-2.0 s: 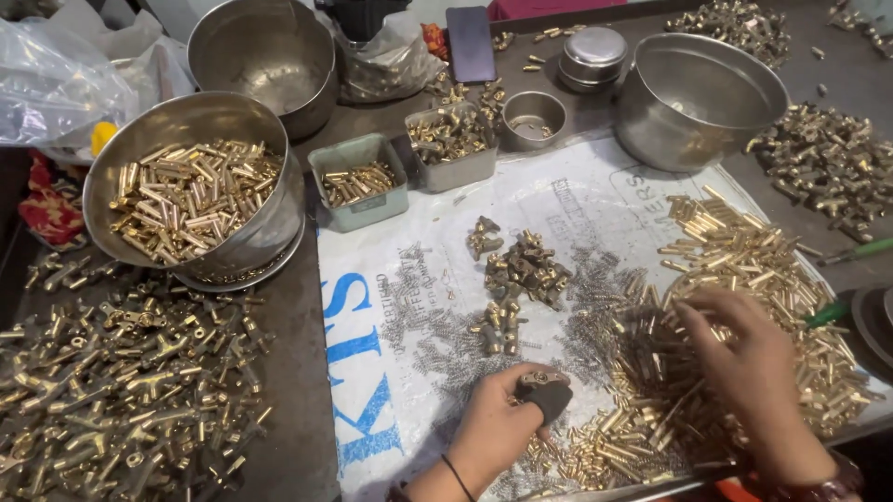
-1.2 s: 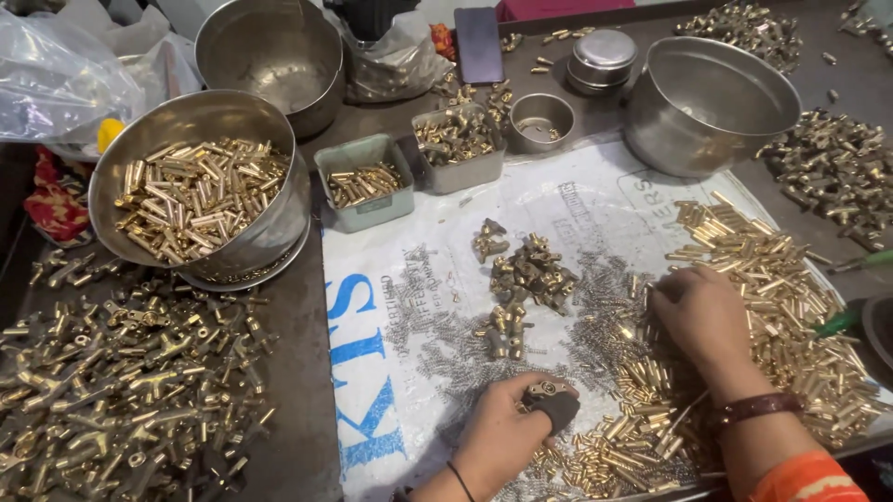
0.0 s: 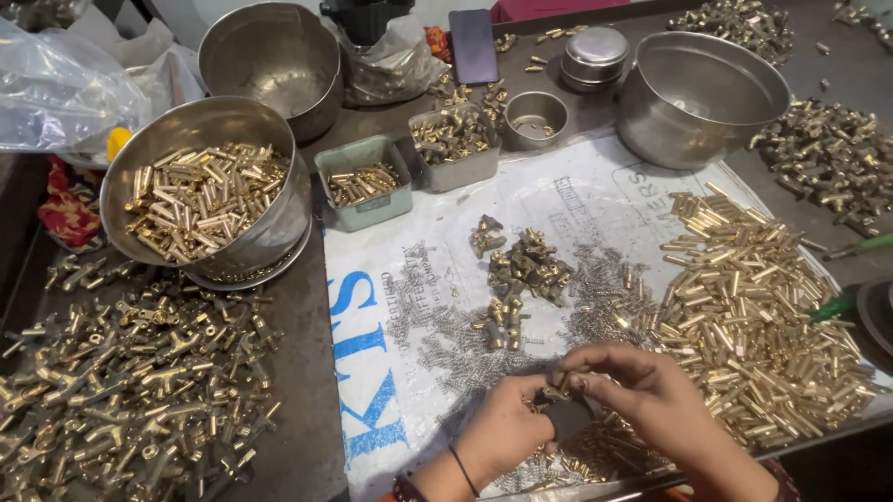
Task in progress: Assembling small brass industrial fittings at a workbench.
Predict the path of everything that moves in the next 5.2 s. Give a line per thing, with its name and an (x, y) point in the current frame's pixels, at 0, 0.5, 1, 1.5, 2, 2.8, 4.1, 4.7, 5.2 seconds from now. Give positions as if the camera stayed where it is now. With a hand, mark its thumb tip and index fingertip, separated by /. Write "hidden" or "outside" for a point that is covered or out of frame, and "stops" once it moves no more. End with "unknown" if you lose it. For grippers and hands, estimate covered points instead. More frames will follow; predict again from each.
brass T-shaped fitting: (550, 396) (537, 401) (524, 411) (528, 410) (525, 424) hidden hidden hidden hidden
brass T-shaped fitting: hidden hidden hidden hidden hidden (565, 402) (553, 382) (549, 393) (561, 391)
left hand: (561, 421)/(577, 398) (545, 380)/(567, 381) (536, 358)/(556, 378) (530, 357)/(555, 386) (527, 375)/(549, 375) (578, 404)/(591, 412) (573, 412)/(560, 374) (560, 416)/(553, 377) (573, 415)/(573, 379)
right hand: (583, 381)/(570, 367) (608, 406)/(608, 386) (595, 411)/(596, 385) (588, 375)/(580, 347) (562, 406)/(557, 383) (575, 275)/(574, 260) (585, 400)/(569, 376) (582, 403)/(576, 381) (592, 401)/(588, 377)

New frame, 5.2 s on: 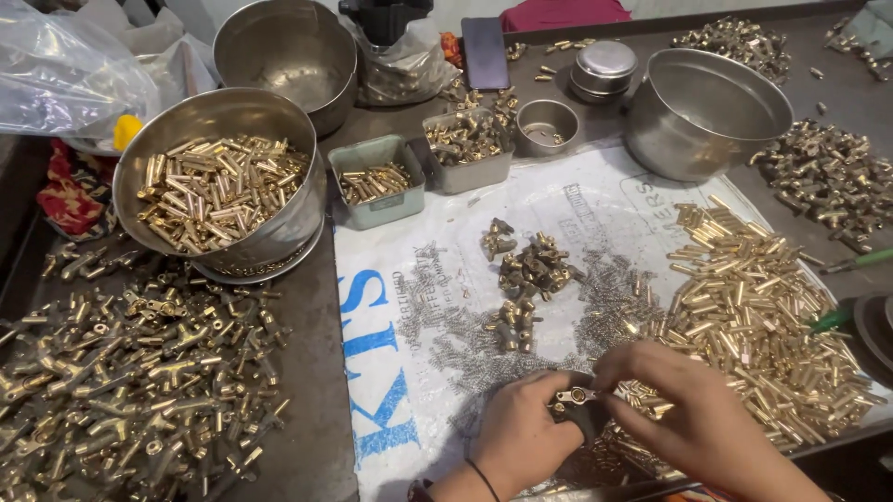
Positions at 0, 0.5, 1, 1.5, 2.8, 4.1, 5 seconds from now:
brass T-shaped fitting: (575, 396) (568, 380) (576, 398) (571, 399) (544, 407) hidden hidden
small brass tube: hidden hidden (641, 280) (582, 386) hidden hidden hidden
left hand: (588, 420)/(586, 384) (575, 411)/(573, 382) (588, 420)/(600, 401) (577, 420)/(579, 397) (539, 355)/(570, 389) (364, 336)/(367, 305) (462, 444)/(462, 407)
right hand: (609, 406)/(605, 382) (647, 319)/(636, 296) (639, 290)/(638, 282) (601, 381)/(592, 371) (611, 430)/(604, 408) (614, 298)/(613, 293) (630, 369)/(626, 361)

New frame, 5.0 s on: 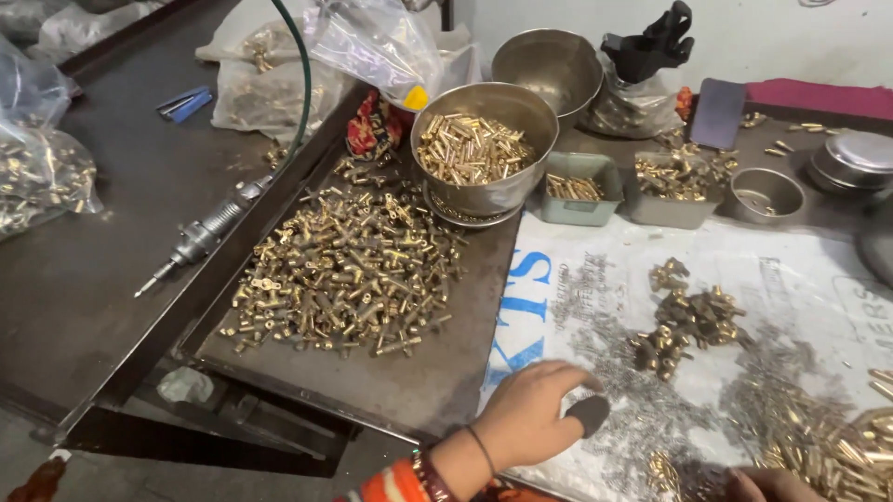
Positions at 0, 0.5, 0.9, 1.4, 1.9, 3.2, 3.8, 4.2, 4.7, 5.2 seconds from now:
brass T-shaped fitting: hidden hidden (597, 326) (523, 308) (555, 302) (609, 378) (623, 388) (633, 414) hidden hidden
left hand: (588, 415)/(596, 390) (559, 417)/(579, 401) (575, 321)/(599, 337) (529, 330)/(537, 311) (566, 322)/(575, 303) (617, 399)/(635, 384) (624, 406)/(629, 396) (641, 402)/(637, 430) (618, 364)/(618, 403) (587, 328)/(606, 354)
right hand: (773, 487)/(771, 477) (658, 335)/(661, 318) (629, 322)/(634, 307) (566, 392)/(554, 371) (579, 395)/(573, 380) (834, 392)/(838, 382) (651, 395)/(637, 383) (646, 416)/(636, 401) (606, 314)/(596, 306) (619, 366)/(615, 352)

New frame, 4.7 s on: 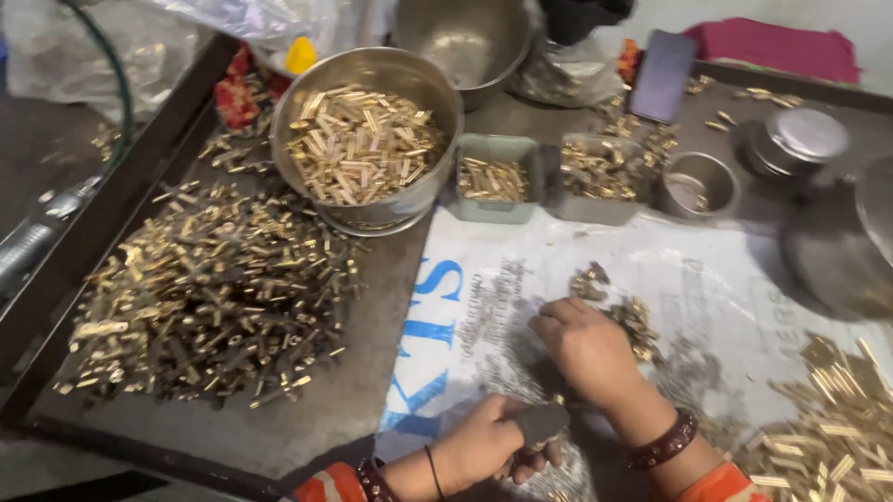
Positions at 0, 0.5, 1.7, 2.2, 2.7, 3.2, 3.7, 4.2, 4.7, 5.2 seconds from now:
brass T-shaped fitting: hidden (542, 389) (573, 390) (551, 423) (542, 432) (541, 426) (552, 425) (561, 452) (557, 449) (533, 437)
small brass tube: hidden hidden hidden hidden hidden (781, 378) (574, 423) hidden hidden hidden
left hand: (555, 414)/(552, 460) (523, 363)/(544, 395) (547, 406)/(566, 390) (562, 452)/(579, 432) (535, 457)/(556, 434) (556, 459)/(573, 440) (550, 455)/(566, 440) (580, 484)/(586, 470) (561, 433)/(575, 439) (550, 383)/(555, 442)
right hand: (548, 337)/(538, 325) (556, 415)/(553, 398) (626, 400)/(627, 369) (575, 434)/(580, 402) (570, 448)/(566, 432) (773, 387)/(772, 375) (600, 435)/(593, 417) (577, 448)/(570, 433) outside/(625, 485) outside/(595, 473)

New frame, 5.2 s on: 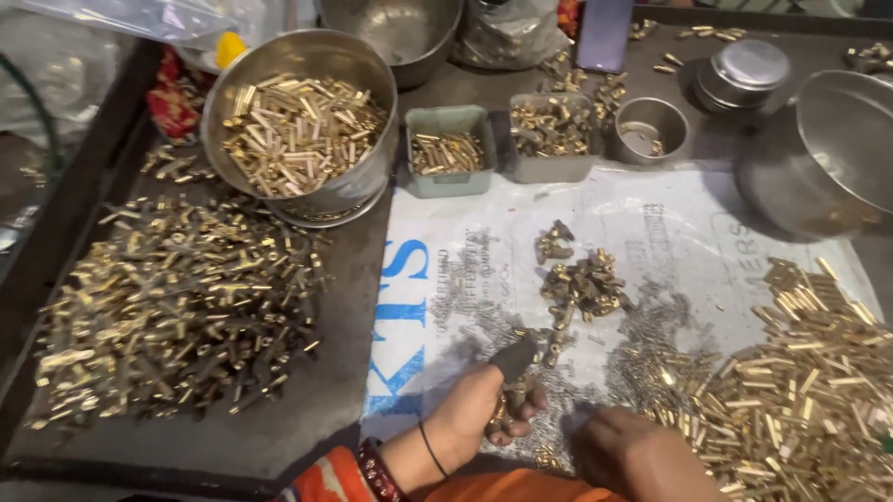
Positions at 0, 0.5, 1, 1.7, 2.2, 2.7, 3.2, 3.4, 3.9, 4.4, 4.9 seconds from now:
brass T-shaped fitting: hidden hidden hidden (547, 354) (511, 340) (519, 380) (518, 384) (513, 387) (511, 383) (520, 380) (541, 383)
left hand: (524, 346)/(536, 403) (519, 371)/(539, 389) (520, 370)/(539, 376) (518, 381)/(537, 395) (499, 356)/(525, 339) (539, 409)/(540, 377) (530, 408)/(537, 374) (534, 409)/(528, 384) (540, 403)/(538, 380) (546, 404)/(542, 382) (550, 407)/(557, 389)
right hand: (593, 456)/(583, 428) (555, 401)/(552, 383) (542, 414)/(536, 389) (564, 365)/(563, 342) (603, 335)/(591, 316) (581, 364)/(580, 346) (563, 407)/(562, 393) (559, 402)/(555, 387) (556, 411)/(540, 388) (763, 310)/(759, 302) (579, 372)/(571, 357)

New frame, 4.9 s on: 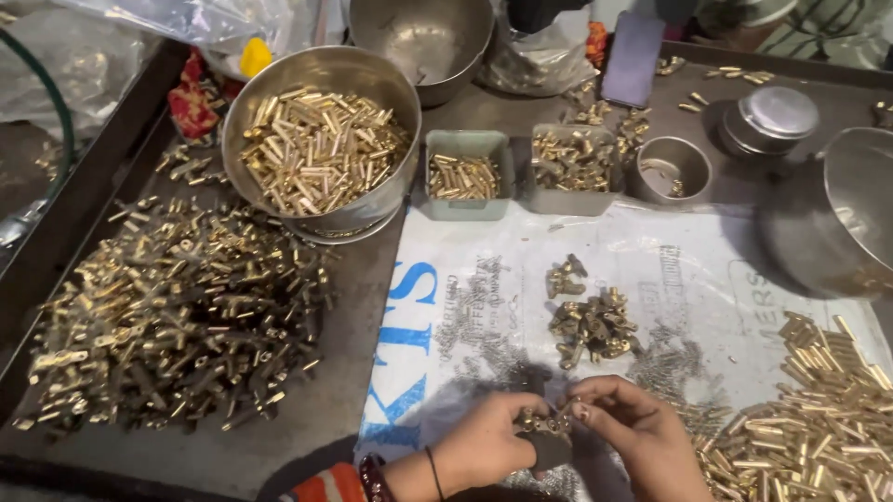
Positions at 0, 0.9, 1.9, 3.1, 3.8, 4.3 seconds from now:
brass T-shaped fitting: (544, 423) (506, 437) hidden (518, 437) (520, 444) (520, 444)
left hand: (552, 450)/(560, 431) (531, 396)/(540, 413) (508, 386)/(521, 391) (552, 394)/(563, 408) (548, 383)/(555, 428) (542, 377)/(553, 412)
right hand: (583, 413)/(576, 396) (572, 342)/(565, 326) (562, 249)/(566, 245) (637, 380)/(640, 342) (726, 353)/(730, 345) (567, 439)/(569, 418)

